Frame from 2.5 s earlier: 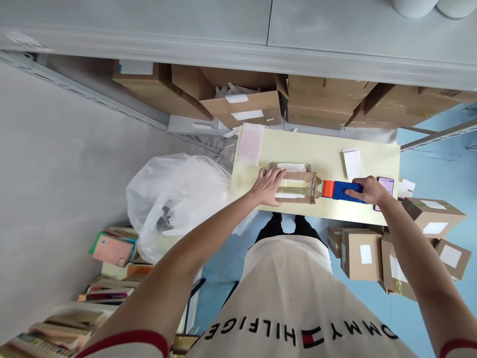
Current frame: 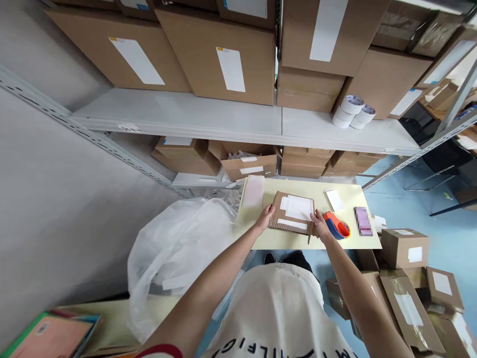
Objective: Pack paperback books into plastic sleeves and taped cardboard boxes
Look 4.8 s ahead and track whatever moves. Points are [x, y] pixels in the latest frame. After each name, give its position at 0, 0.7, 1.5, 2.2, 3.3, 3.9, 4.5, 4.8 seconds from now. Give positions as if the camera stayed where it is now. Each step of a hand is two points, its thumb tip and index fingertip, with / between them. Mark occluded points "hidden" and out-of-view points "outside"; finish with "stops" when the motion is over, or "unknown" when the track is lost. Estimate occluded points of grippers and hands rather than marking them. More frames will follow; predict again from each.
small cardboard box: [292, 213] [294, 223] [292, 223] [294, 220] [300, 210] [304, 212] stops
left hand: [277, 205]/[279, 205] [283, 226]/[273, 210] [267, 216]/[264, 199] [280, 233]/[274, 210] [286, 228]/[278, 208] [256, 208]/[251, 200] [256, 201]/[249, 198] [256, 201]/[252, 195]
right hand: [312, 213]/[311, 209] [310, 226]/[316, 214] [316, 227]/[320, 215] [307, 233]/[313, 214] [317, 203]/[326, 189] [277, 223]/[271, 215] stops

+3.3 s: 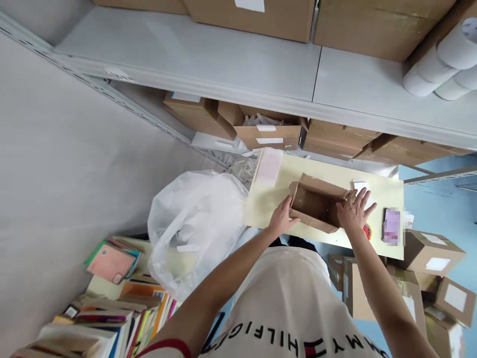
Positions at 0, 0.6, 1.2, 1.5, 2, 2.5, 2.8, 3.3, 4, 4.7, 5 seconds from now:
small cardboard box: [317, 204] [319, 207] [319, 207] [321, 208] [321, 212] [320, 212] [320, 212] [316, 211] [302, 204] stops
pink book in plastic sleeve: [270, 166] [268, 170] [273, 169] [274, 169] [294, 175] [317, 204] [320, 206] [307, 200] [307, 200] [307, 200] hidden
left hand: [297, 219]/[291, 196] [269, 188]/[265, 178] [270, 178]/[263, 174] [270, 179]/[266, 172] [276, 185]/[278, 177] [305, 199]/[308, 199] [309, 205]/[313, 199] [290, 203]/[286, 189] [273, 227]/[284, 199] [279, 199]/[281, 192] [283, 202]/[289, 191]
right hand: [340, 202]/[356, 188] [288, 213]/[283, 202] [289, 212]/[283, 202] [289, 213]/[283, 202] [330, 223]/[350, 207] [333, 227]/[349, 211] [334, 226]/[352, 208] unknown

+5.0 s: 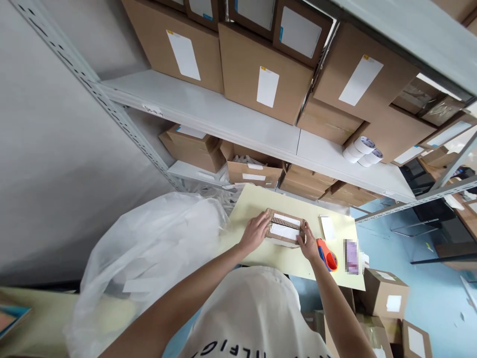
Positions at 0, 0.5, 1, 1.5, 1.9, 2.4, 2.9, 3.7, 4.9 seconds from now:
small cardboard box: [284, 229] [287, 230] [286, 234] [283, 240] [281, 241] [281, 241] [283, 236] [290, 233] [289, 235]
orange and blue tape dispenser: [326, 256] [325, 254] [323, 231] [294, 230] [295, 231] [301, 235] [302, 233] [319, 238] [321, 243]
left hand: [267, 229]/[273, 219] [280, 241]/[283, 221] [276, 248]/[280, 227] [279, 247]/[279, 225] [282, 226]/[283, 228] [256, 231]/[254, 234] [267, 237]/[258, 221] [278, 250]/[284, 223] [304, 256]/[301, 247]
right hand: [299, 237]/[300, 228] [321, 259]/[325, 261] [333, 230]/[331, 240] [300, 219]/[308, 231] [300, 221]/[308, 232] [304, 228]/[316, 237] [306, 227]/[316, 238] [319, 233]/[327, 242] [312, 240]/[313, 244]

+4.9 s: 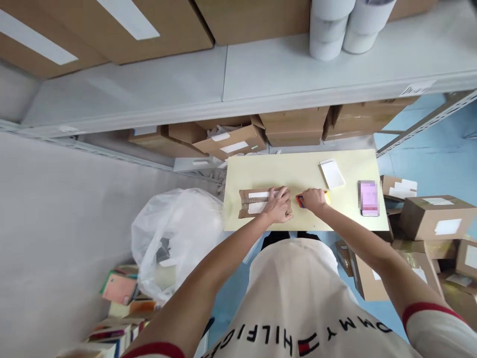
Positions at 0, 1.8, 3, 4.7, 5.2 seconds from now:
small cardboard box: [262, 203] [258, 199] [263, 189] [271, 200] [274, 180]
orange and blue tape dispenser: [309, 200] [323, 214] [331, 204] [285, 226] [296, 182]
left hand: [294, 215]/[291, 205] [243, 201]/[246, 201] [307, 189]/[311, 184] [267, 214]/[277, 203] [285, 174]/[288, 160]
right hand: [302, 196]/[307, 199] [275, 214]/[282, 207] [325, 212]/[328, 211] [286, 226]/[276, 239] [303, 177]/[297, 179]

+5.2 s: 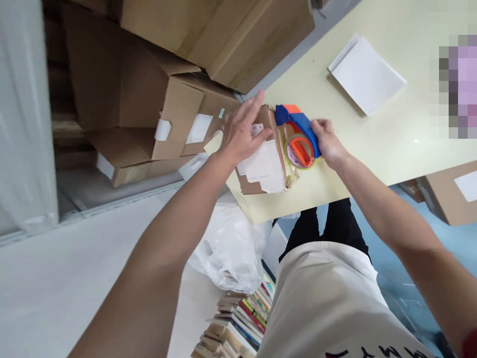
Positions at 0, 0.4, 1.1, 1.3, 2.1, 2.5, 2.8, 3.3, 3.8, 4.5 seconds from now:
small cardboard box: [262, 154] [260, 154] [257, 141] [253, 139] [264, 146] [268, 150] [268, 147] [252, 158] [255, 157] [239, 168]
orange and blue tape dispenser: [299, 136] [302, 144] [313, 142] [312, 137] [310, 136] [310, 152] [319, 200] [301, 141] [308, 181] [250, 227]
left hand: [274, 132]/[267, 101] [270, 121]/[261, 94] [254, 139]/[224, 108] [270, 132]/[251, 97] [266, 150]/[235, 116] [278, 145]/[257, 102] [275, 137]/[252, 100] [289, 153]/[268, 116] [290, 149]/[270, 115] [258, 281]/[257, 219]
right hand: [310, 119]/[303, 126] [306, 155]/[304, 123] [321, 150]/[315, 122] [320, 138]/[312, 114] [316, 139]/[308, 114] [319, 163]/[309, 132] [326, 210]/[322, 178] [309, 147]/[293, 124] [323, 191]/[303, 174] [293, 241]/[263, 230]

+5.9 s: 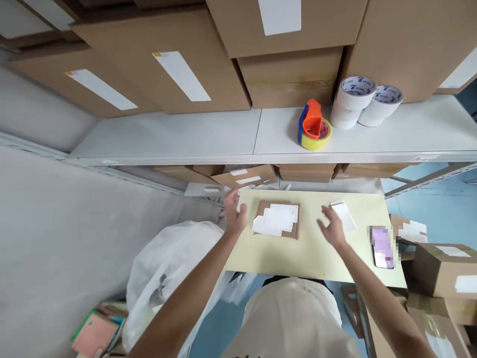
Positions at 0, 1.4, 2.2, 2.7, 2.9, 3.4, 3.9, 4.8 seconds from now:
small cardboard box: [277, 220] [279, 247] [279, 243] stops
white shipping label: [344, 217] [344, 217] [344, 217] [344, 216] [344, 215] [352, 210] [350, 208] [333, 200]
left hand: [246, 199]/[239, 186] [275, 258]/[278, 245] [331, 240]/[331, 234] [334, 236]/[330, 231] [333, 234]/[330, 230] [343, 216]/[344, 221] [338, 212]/[342, 202] [327, 186]/[323, 189]
right hand: [319, 216]/[320, 204] [284, 261]/[290, 241] [350, 229]/[341, 219] [353, 230]/[344, 229] [354, 227]/[348, 229] [350, 218]/[350, 211] [339, 210]/[336, 214] [345, 213]/[356, 196]

